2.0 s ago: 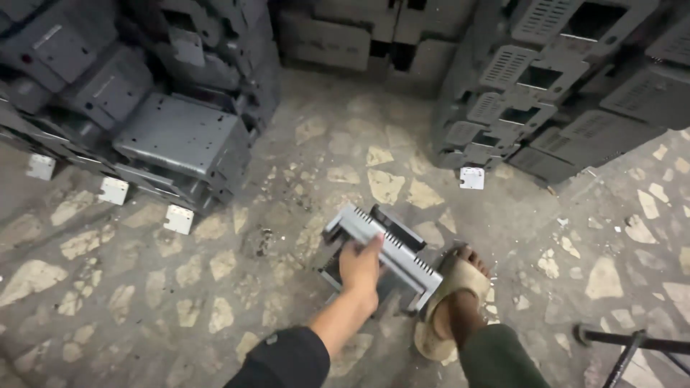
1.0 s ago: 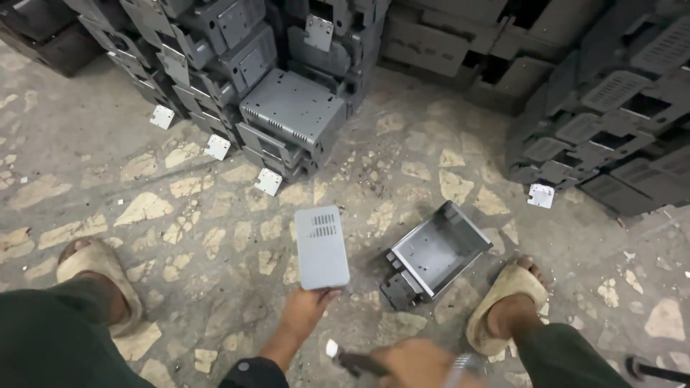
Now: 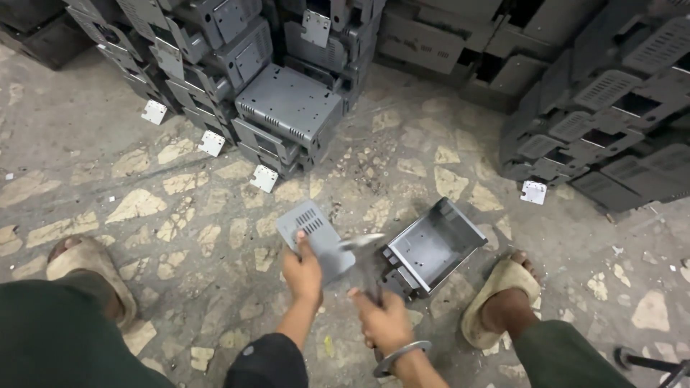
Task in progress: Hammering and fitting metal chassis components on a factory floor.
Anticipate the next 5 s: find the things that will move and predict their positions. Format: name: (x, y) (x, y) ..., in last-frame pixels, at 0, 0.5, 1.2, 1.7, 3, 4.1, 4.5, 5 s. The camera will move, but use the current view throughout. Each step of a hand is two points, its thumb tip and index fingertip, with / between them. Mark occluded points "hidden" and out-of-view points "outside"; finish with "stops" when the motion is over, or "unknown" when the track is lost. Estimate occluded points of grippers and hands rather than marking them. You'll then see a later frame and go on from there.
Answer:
grey vented metal chassis: (316, 242) (314, 241) (312, 241) (315, 242) (314, 264) (316, 258) (315, 260) (327, 261)
hammer with dark handle: (368, 274) (384, 275) (419, 270) (415, 265) (377, 216) (367, 232) (364, 233) (371, 272)
left hand: (305, 232)/(309, 240) (302, 235)/(302, 243) (298, 237)/(301, 243) (299, 238)/(302, 246) (307, 249)/(296, 260) (306, 246)/(301, 255) (307, 248)/(300, 255) (332, 311)/(322, 293)
right hand: (357, 290)/(363, 305) (370, 288)/(377, 303) (395, 269)/(393, 286) (389, 267)/(387, 282) (363, 238)/(375, 238) (368, 240)/(377, 244) (366, 239)/(377, 246) (369, 294)/(384, 282)

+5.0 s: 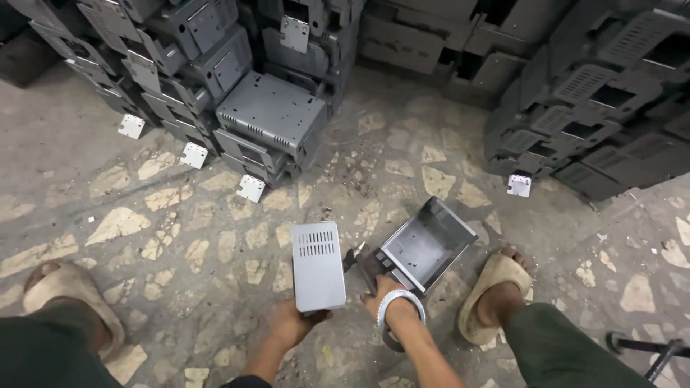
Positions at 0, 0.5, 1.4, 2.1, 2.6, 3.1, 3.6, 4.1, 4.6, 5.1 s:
grey vented metal chassis: (319, 267) (316, 321) (291, 271) (282, 264) (283, 259) (280, 263) (280, 260) (275, 261) (282, 260) (299, 279)
hammer with dark handle: (363, 275) (372, 256) (355, 263) (367, 252) (399, 255) (390, 265) (358, 269) (346, 299) (354, 286) (396, 207)
left hand: (327, 317)/(317, 300) (309, 258)/(310, 263) (254, 253)/(276, 249) (265, 254)/(267, 266) (261, 254)/(262, 265) (259, 256)/(258, 266) (258, 257)/(259, 268) (256, 256)/(258, 268) (264, 251)/(263, 259) (290, 258)/(280, 270)
right hand: (363, 297)/(377, 284) (358, 271)/(371, 277) (343, 270)/(349, 279) (349, 273)/(359, 269) (371, 271)/(384, 277) (368, 272)/(373, 282) (365, 278)/(378, 278) (334, 305)/(343, 315) (339, 296)/(357, 290) (380, 219)/(389, 230)

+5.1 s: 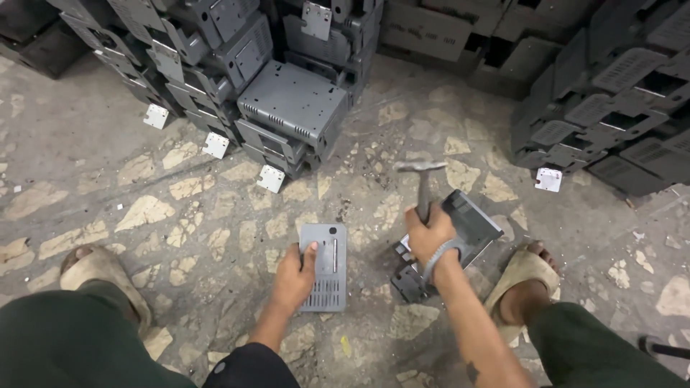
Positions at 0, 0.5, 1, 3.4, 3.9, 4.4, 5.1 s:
grey vented metal chassis: (322, 267) (324, 265) (327, 264) (293, 77) stops
grey vented metal chassis: (453, 239) (453, 239) (453, 239) (446, 231) (331, 264) (322, 289) (322, 291)
hammer with dark handle: (424, 197) (422, 215) (407, 221) (491, 234) (434, 234) (367, 301) (377, 254)
left hand: (313, 246)/(303, 257) (316, 244)/(307, 253) (316, 244)/(308, 253) (436, 286)/(431, 276) (306, 223)/(312, 241) (288, 243)/(310, 259) (314, 256)/(305, 267)
right hand: (407, 209)/(415, 221) (402, 221)/(411, 234) (389, 236)/(401, 241) (455, 245)/(462, 257) (415, 241)/(418, 253) (353, 316)/(360, 328) (377, 259)/(391, 256)

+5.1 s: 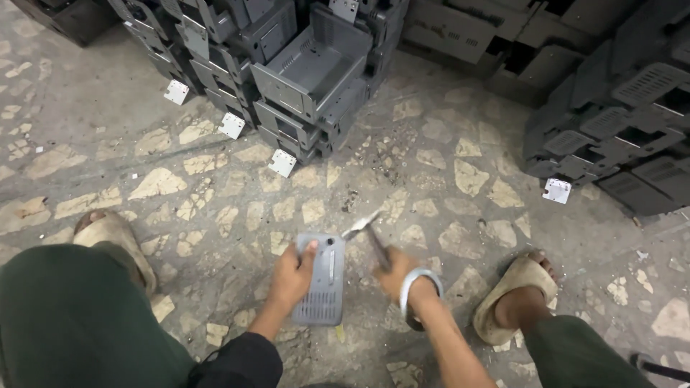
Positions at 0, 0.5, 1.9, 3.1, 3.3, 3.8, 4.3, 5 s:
grey vented metal chassis: (319, 279) (320, 281) (322, 238) (322, 239) (323, 238) (317, 234) (348, 276) (314, 226)
hammer with dark handle: (377, 249) (374, 251) (433, 248) (422, 252) (395, 269) (387, 261) (410, 245) (379, 253)
left hand: (315, 245)/(304, 255) (306, 246)/(305, 259) (290, 228)/(287, 235) (292, 226)/(296, 234) (290, 225)/(296, 236) (361, 267)/(352, 252) (316, 228)/(319, 234) (299, 217)/(302, 222)
right hand: (377, 254)/(391, 252) (370, 267)/(385, 261) (410, 257)/(417, 270) (399, 262)/(411, 269) (380, 282)/(394, 287) (372, 275)/(387, 282) (393, 258)/(404, 266) (363, 267)/(373, 270)

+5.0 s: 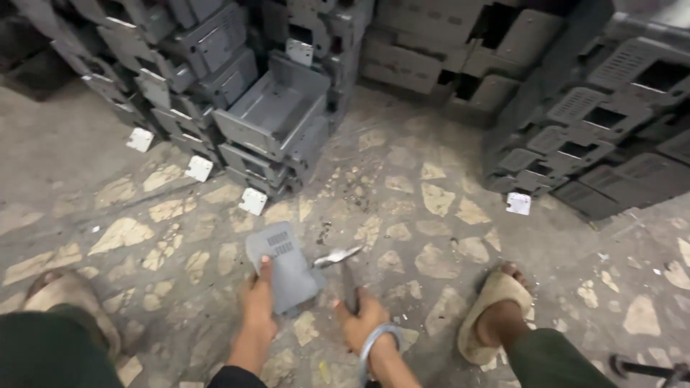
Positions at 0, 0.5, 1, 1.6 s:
hammer with dark handle: (348, 286) (347, 305) (356, 313) (362, 299)
left hand: (267, 260)/(271, 263) (266, 270)/(271, 284) (263, 273)/(269, 281) (259, 275)/(268, 285)
right hand: (334, 302)/(345, 304) (342, 320)/(358, 312) (354, 320)/(366, 327) (342, 311)/(355, 318)

